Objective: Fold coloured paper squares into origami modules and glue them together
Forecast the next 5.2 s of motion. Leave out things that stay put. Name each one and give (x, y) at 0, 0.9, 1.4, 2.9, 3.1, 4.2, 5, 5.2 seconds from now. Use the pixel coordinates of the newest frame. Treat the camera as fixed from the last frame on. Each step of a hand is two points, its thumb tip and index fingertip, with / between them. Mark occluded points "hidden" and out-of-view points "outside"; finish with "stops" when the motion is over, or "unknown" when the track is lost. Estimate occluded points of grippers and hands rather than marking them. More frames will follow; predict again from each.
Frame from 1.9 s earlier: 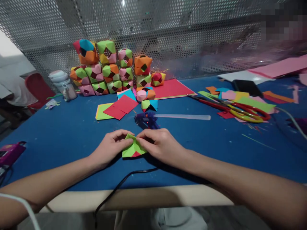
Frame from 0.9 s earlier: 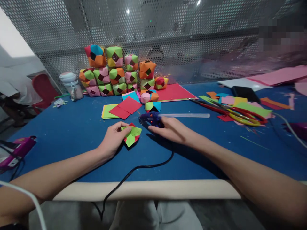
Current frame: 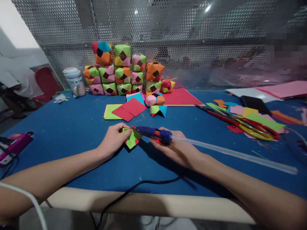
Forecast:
green and red origami module: (132, 137) (133, 139) (132, 138) (143, 150) (143, 151) (143, 154) (139, 148) (127, 130)
blue hot glue gun: (157, 135) (158, 136) (160, 134) (160, 124) stops
left hand: (133, 130)/(132, 133) (133, 133)/(133, 135) (133, 132)/(133, 134) (143, 141)/(142, 142) (143, 141)/(141, 143) (144, 142)/(142, 144) (138, 140)/(138, 141) (126, 125)/(126, 123)
right hand: (150, 140)/(155, 141) (152, 144)/(155, 144) (154, 141)/(158, 142) (147, 144)/(149, 144) (148, 145)/(146, 140) (149, 143)/(148, 138) (149, 152)/(142, 141) (153, 150)/(145, 143)

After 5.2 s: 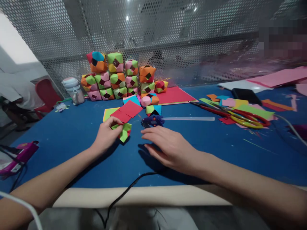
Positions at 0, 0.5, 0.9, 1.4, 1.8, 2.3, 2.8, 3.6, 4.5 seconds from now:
green and red origami module: (124, 132) (112, 124) (119, 114) (149, 98) (167, 98) (166, 103) (166, 104) (168, 107) (168, 108)
blue hot glue gun: (153, 122) (153, 122) (153, 122) (153, 122) (153, 122) (154, 124) (129, 120) (84, 121) (80, 121)
left hand: (123, 127)/(123, 125) (112, 120)/(112, 117) (119, 111)/(118, 110) (143, 95)/(142, 97) (124, 109)/(123, 110) (164, 142)/(176, 137) (128, 140)/(144, 136) (82, 142)/(91, 139) (77, 139)/(82, 138)
right hand: (148, 146)/(140, 141) (172, 133)/(174, 138) (162, 103)/(162, 106) (152, 95)/(151, 98) (170, 94)/(172, 99) (172, 99)/(171, 104) (171, 101)/(171, 106) (172, 105)/(171, 107) (171, 106)/(172, 108)

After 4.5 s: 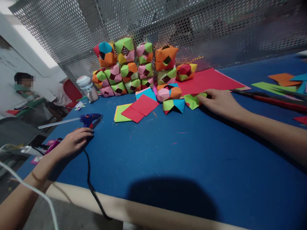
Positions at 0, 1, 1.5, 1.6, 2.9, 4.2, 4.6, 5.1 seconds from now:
green and red origami module: (193, 101) (199, 97) stops
green paper square: (121, 114) (121, 114) (121, 114) (121, 114) (127, 118) (149, 117) (152, 121) (151, 127)
red paper squares: (140, 109) (140, 109) (140, 109) (140, 109) (140, 106) (146, 105) stops
left hand: (89, 139)/(94, 137) (130, 122)/(133, 116) (131, 118)/(130, 114) (132, 119)/(130, 114) (126, 123)/(128, 122) (135, 122)/(137, 122) (139, 124)/(140, 124) (139, 127)/(141, 127)
right hand: (199, 98)/(199, 101) (209, 83)/(206, 88) (208, 86)/(205, 77) (206, 83)/(201, 73) (144, 114)/(139, 113) (173, 189)/(156, 152) (255, 151)/(260, 134) outside/(164, 176)

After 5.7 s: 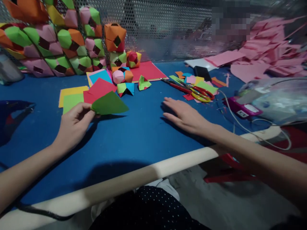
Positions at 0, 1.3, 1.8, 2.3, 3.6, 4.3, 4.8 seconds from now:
green paper square: (110, 105) (116, 120) (112, 116) (124, 122) (124, 133) stops
left hand: (95, 112)/(98, 111) (106, 120)/(104, 112) (102, 115)/(100, 112) (109, 122)/(110, 122) (106, 127)/(108, 129) (106, 130)/(109, 132) (106, 130)/(109, 132)
right hand: (163, 114)/(161, 102) (126, 111)/(124, 106) (131, 120)/(120, 113) (129, 114)/(129, 118) (133, 129)/(131, 132) (133, 137)/(129, 138) (135, 140)/(131, 142)

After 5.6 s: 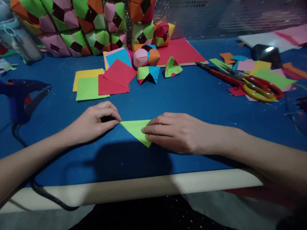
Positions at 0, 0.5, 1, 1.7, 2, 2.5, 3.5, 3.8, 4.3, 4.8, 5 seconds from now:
green paper square: (139, 130) (139, 130) (140, 130) (139, 131) (138, 131) (140, 131) (146, 130) (144, 130) (138, 131) (139, 129) (139, 128)
left hand: (120, 121)/(121, 124) (119, 120)/(121, 125) (120, 121)/(121, 124) (124, 120)/(122, 122) (122, 117)/(122, 118) (136, 144)/(137, 143) (138, 145)/(128, 136) (135, 139)/(127, 135) (129, 133)/(127, 130) (124, 131)/(121, 130) (126, 131)/(121, 130)
right hand: (154, 142)/(149, 141) (154, 142)/(152, 142) (156, 145)/(152, 143) (153, 143)/(152, 144) (154, 143)/(152, 145) (154, 143)/(150, 143) (175, 127)/(179, 133) (158, 121)/(160, 120) (150, 156)/(135, 124) (155, 152)/(142, 124) (157, 135)/(148, 125)

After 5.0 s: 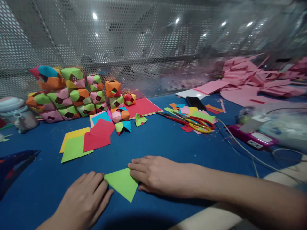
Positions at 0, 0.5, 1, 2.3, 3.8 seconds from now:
green paper square: (123, 183) (119, 172) (118, 165) (124, 152) (124, 170)
left hand: (110, 189)/(108, 189) (110, 178)/(110, 165) (115, 157)/(117, 151) (114, 147)/(110, 145) (111, 158)/(112, 160)
right hand: (139, 187)/(131, 177) (131, 173)/(129, 168) (127, 154)/(124, 156) (129, 148)/(126, 135) (133, 168)/(128, 169)

